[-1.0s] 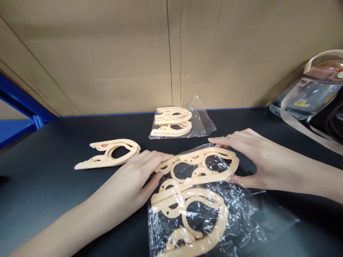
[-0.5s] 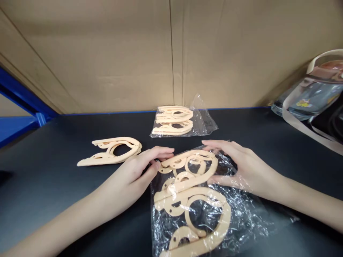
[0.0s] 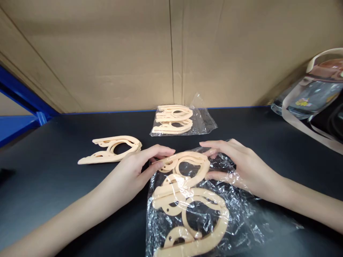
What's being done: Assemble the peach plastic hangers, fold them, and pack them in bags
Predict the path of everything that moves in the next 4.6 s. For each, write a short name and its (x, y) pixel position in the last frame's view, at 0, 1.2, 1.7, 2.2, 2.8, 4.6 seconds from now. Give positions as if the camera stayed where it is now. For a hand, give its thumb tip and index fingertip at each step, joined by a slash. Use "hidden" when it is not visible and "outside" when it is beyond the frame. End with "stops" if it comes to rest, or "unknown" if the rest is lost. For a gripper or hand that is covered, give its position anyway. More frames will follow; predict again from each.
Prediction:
clear plastic hanger bag: (204, 203) (204, 204) (204, 204) (205, 204) (205, 204) (203, 191)
folded peach plastic hanger: (182, 172) (181, 173) (181, 172) (190, 160) stops
folded peach plastic hanger: (113, 148) (113, 148) (113, 148) (113, 148) (115, 144) (247, 190)
left hand: (169, 159)/(177, 155) (147, 164)/(152, 171) (150, 163)/(156, 164) (110, 146)/(111, 124) (104, 151)/(111, 133) (163, 248)/(174, 172)
right hand: (206, 174)/(200, 146) (206, 171)/(200, 149) (208, 171)/(200, 150) (229, 143)/(217, 132) (232, 142)/(221, 130) (259, 202)/(232, 164)

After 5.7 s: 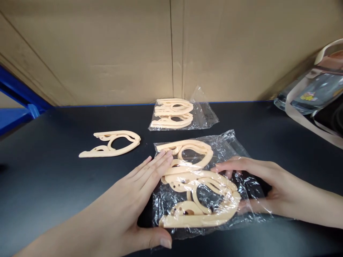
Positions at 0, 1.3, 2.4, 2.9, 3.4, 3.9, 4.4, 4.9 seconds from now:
folded peach plastic hanger: (201, 198) (194, 203) stops
folded peach plastic hanger: (113, 144) (113, 144) (191, 140) (273, 139) (287, 162) (219, 164) (208, 165) (199, 168)
left hand: (171, 243)/(175, 158) (114, 160)/(117, 121) (191, 160)/(196, 99) (228, 194)/(224, 116) (186, 212)/(198, 147) (183, 196)/(194, 148) (182, 194)/(193, 148) (183, 192)/(191, 147)
right hand: (234, 206)/(213, 170) (250, 139)/(234, 121) (230, 173)/(216, 109) (264, 160)/(268, 99) (285, 176)/(265, 131) (234, 187)/(213, 136) (236, 177)/(219, 136) (232, 174)/(220, 138)

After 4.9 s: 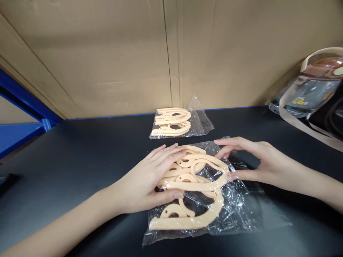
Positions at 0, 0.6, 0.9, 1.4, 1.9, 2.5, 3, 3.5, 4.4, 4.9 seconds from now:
clear plastic hanger bag: (203, 193) (201, 193) (202, 195) (209, 192) (204, 196) (199, 193) (178, 202) (172, 166) (164, 122) (176, 117)
clear plastic hanger bag: (180, 121) (180, 121) (180, 121) (180, 121) (180, 121) (180, 121) (180, 121) (177, 124) (180, 129) (180, 129)
folded peach plastic hanger: (190, 156) (190, 156) (190, 156) (190, 156) (190, 156) (190, 156) (190, 171) hidden hidden hidden
folded peach plastic hanger: (188, 207) (188, 207) (188, 207) (188, 207) (188, 207) (188, 207) (176, 233) hidden hidden hidden
folded peach plastic hanger: (196, 173) (186, 177) (185, 174) (185, 174) (185, 174) (185, 174) (184, 198) hidden hidden hidden
left hand: (182, 197)/(188, 153) (180, 183)/(190, 152) (178, 181)/(192, 156) outside/(221, 202) outside/(227, 209) outside/(229, 202) (202, 132)/(217, 133) (192, 118)/(188, 122) (148, 119)/(147, 116) (171, 123)/(164, 113)
right hand: (228, 178)/(214, 145) (213, 179)/(205, 151) (230, 155)/(219, 141) (238, 159)/(232, 161) (216, 167)/(210, 161) (205, 195)/(194, 161) (209, 227)/(195, 198) unknown

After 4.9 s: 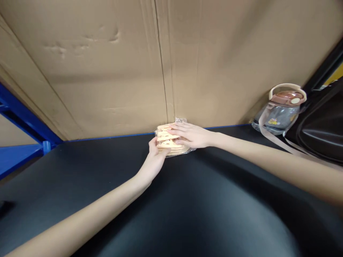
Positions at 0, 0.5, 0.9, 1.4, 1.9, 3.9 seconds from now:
clear plastic hanger bag: (173, 138) (175, 140) (175, 140) (175, 140) (176, 138) (237, 134)
clear plastic hanger bag: (174, 150) (174, 150) (174, 150) (174, 150) (174, 150) (177, 141)
left hand: (169, 144)/(162, 135) (176, 204)/(181, 174) (178, 205)/(179, 176) (174, 190)/(178, 177) (159, 129)/(159, 131) (156, 131)/(152, 128)
right hand: (175, 143)/(165, 132) (194, 193)/(185, 174) (197, 198)/(186, 172) (195, 197)/(182, 178) (185, 131)/(185, 130) (246, 125)/(253, 106)

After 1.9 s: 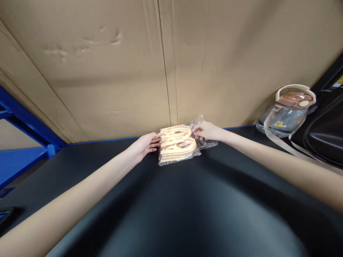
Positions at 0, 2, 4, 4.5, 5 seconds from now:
clear plastic hanger bag: (180, 141) (242, 138) (257, 130) stops
clear plastic hanger bag: (182, 152) (181, 144) (83, 164) (204, 147) (256, 130)
left hand: (163, 132)/(163, 134) (161, 136)/(156, 132) (65, 137)/(63, 135) (166, 128)/(160, 112) (158, 154)/(159, 148)
right hand: (189, 134)/(188, 132) (252, 129)/(259, 110) (187, 166)/(192, 154) (218, 122)/(207, 124) (252, 117)/(253, 110)

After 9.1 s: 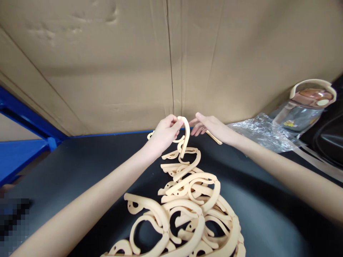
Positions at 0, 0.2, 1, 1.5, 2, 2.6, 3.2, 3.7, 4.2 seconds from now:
peach plastic hanger hook: (177, 137) (176, 131) (189, 133) (181, 134) (183, 136) stops
peach plastic hanger arm: (185, 136) (187, 130) (184, 121) (202, 151) (177, 136) (187, 135) (184, 133) (154, 138) (157, 138)
peach plastic hanger arm: hidden hidden (192, 116) (213, 108) (202, 120) (198, 132) (205, 127) (202, 131) (203, 137)
left hand: (185, 120)/(184, 126) (185, 115)/(181, 123) (191, 119)/(190, 121) (184, 124)/(183, 125) (189, 127)/(187, 129) (194, 130)/(192, 131) (188, 127)/(184, 129) (161, 132)/(157, 126) (171, 157)/(171, 159)
right hand: (193, 119)/(191, 129) (190, 123)/(190, 125) (197, 118)/(194, 121) (216, 95)/(213, 105) (202, 128)/(202, 120) (200, 138)/(200, 143) (195, 118)/(193, 124) (215, 115)/(211, 117) (199, 145)/(202, 140)

